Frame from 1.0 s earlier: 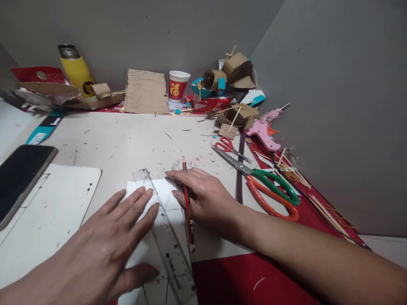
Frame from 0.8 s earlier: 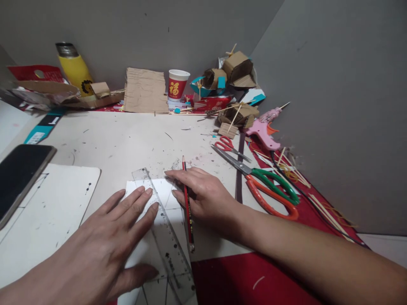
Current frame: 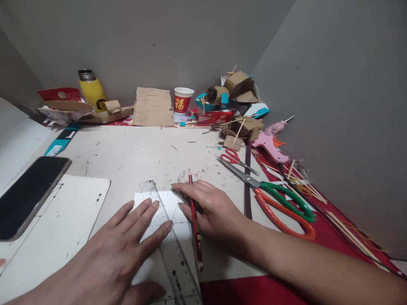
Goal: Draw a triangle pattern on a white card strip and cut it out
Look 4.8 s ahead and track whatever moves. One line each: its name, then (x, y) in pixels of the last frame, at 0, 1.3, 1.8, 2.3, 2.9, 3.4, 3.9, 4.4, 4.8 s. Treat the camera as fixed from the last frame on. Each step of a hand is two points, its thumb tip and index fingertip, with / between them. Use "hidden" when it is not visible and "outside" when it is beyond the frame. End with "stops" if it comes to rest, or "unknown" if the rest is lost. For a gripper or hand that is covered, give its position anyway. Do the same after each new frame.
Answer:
red and black pencil: (195, 219) (195, 218) (195, 218) (196, 217) (196, 217) (196, 218) (201, 220) (209, 187) (202, 189)
left hand: (154, 277)/(173, 226) (157, 278)/(174, 228) (156, 281)/(173, 229) (156, 281)/(166, 218) (156, 284)/(167, 216) (155, 283)/(167, 219) stops
right hand: (181, 201)/(170, 189) (181, 201)/(170, 190) (182, 201)/(171, 190) (181, 201)/(171, 189) (182, 202)/(171, 188) (181, 202)/(171, 190) (182, 199)/(174, 182) (169, 192)/(168, 192) (163, 194)/(167, 195)

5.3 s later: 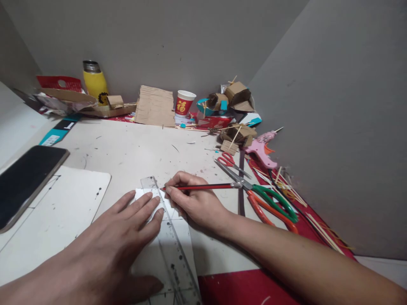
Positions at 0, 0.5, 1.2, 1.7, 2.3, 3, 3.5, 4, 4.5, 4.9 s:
clear plastic ruler: (170, 242) (170, 242) (171, 243) (171, 243) (171, 243) (171, 244) (166, 245) (163, 249) (163, 249) (165, 243)
red and black pencil: (202, 187) (202, 187) (204, 188) (204, 192) (205, 197) (205, 196) (223, 178) (225, 182) (227, 191) (230, 194)
left hand: (146, 276)/(166, 217) (148, 275)/(167, 217) (147, 275)/(166, 218) (151, 276)/(167, 218) (146, 276)/(166, 218) (151, 276)/(167, 218) (160, 282)/(161, 221) (160, 276)/(158, 222) (160, 273)/(157, 223) (156, 252)/(156, 212)
right hand: (165, 189)/(168, 193) (166, 190)/(168, 195) (170, 198)/(174, 204) (176, 208)/(178, 213) (179, 218)/(185, 221) (181, 219)/(187, 223) (180, 171)/(175, 183) (192, 163)/(171, 179) (180, 176)/(171, 181) (189, 166)/(177, 175)

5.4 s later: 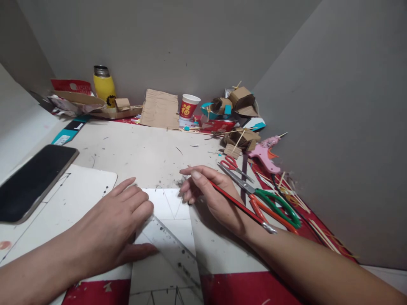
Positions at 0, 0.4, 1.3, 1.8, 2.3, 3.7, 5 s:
clear plastic ruler: (163, 236) (153, 235) (149, 233) (137, 201) (151, 207) (171, 186) (150, 229)
red and black pencil: (230, 198) (230, 196) (229, 195) (224, 195) (226, 234) (241, 218) (238, 213)
left hand: (155, 244)/(146, 225) (149, 243)/(139, 232) (145, 241)/(137, 251) (145, 187)/(139, 204) (152, 198)/(145, 207) (128, 169)/(124, 157) (122, 163)/(129, 163)
right hand: (190, 169)/(181, 175) (193, 167)/(182, 173) (192, 167)/(182, 172) (190, 169)/(180, 168) (169, 218)/(162, 200) (187, 188)/(179, 175) (190, 180)/(181, 176)

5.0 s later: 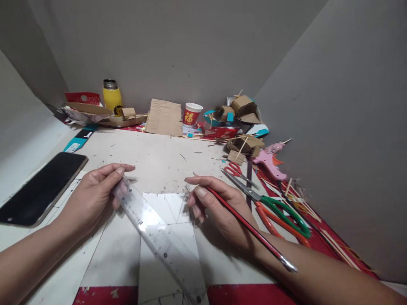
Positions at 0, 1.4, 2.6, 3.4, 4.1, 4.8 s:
clear plastic ruler: (156, 235) (163, 241) (151, 230) (151, 224) (138, 196) (153, 216)
red and black pencil: (243, 220) (235, 204) (210, 224) (210, 238) (214, 230) (193, 235)
left hand: (130, 170)/(136, 169) (172, 247)/(162, 249) (157, 237)/(161, 201) (153, 239)/(154, 200) (134, 207)/(145, 190) (156, 214)/(162, 189)
right hand: (195, 187)/(186, 183) (196, 178)/(186, 173) (180, 206)/(170, 191) (179, 215)/(170, 195) (181, 208)/(173, 189) (173, 226)/(169, 186)

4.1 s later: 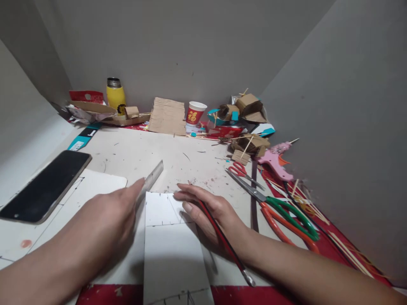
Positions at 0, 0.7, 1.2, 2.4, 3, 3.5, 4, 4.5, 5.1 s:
clear plastic ruler: (141, 195) (157, 215) (159, 221) (158, 217) stops
red and black pencil: (219, 230) (197, 235) (196, 234) (195, 233) (199, 230) stops
left hand: (138, 206)/(148, 188) (160, 213)/(166, 188) (159, 215)/(167, 194) (159, 218)/(163, 189) (157, 213)/(165, 191) (157, 214)/(166, 192) (158, 215)/(164, 190) (159, 220)/(165, 190) (159, 219)/(165, 190)
right hand: (185, 207)/(176, 188) (176, 226)/(173, 185) (175, 225)/(172, 183) (175, 226)/(172, 184) (178, 223)/(175, 184) stops

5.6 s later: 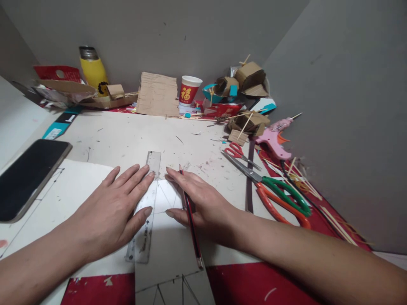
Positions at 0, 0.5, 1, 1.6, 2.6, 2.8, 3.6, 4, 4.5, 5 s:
red and black pencil: (191, 216) (191, 216) (190, 217) (189, 218) (189, 216) (190, 217) (192, 216) (247, 198) (212, 182) (208, 182)
right hand: (169, 210)/(162, 168) (169, 210)/(162, 170) (169, 210)/(164, 171) (168, 210)/(162, 172) (168, 210)/(160, 170) (168, 210)/(160, 170) (170, 206)/(163, 168) (202, 167)/(168, 177) (173, 171)/(168, 174) (172, 175)/(168, 175)

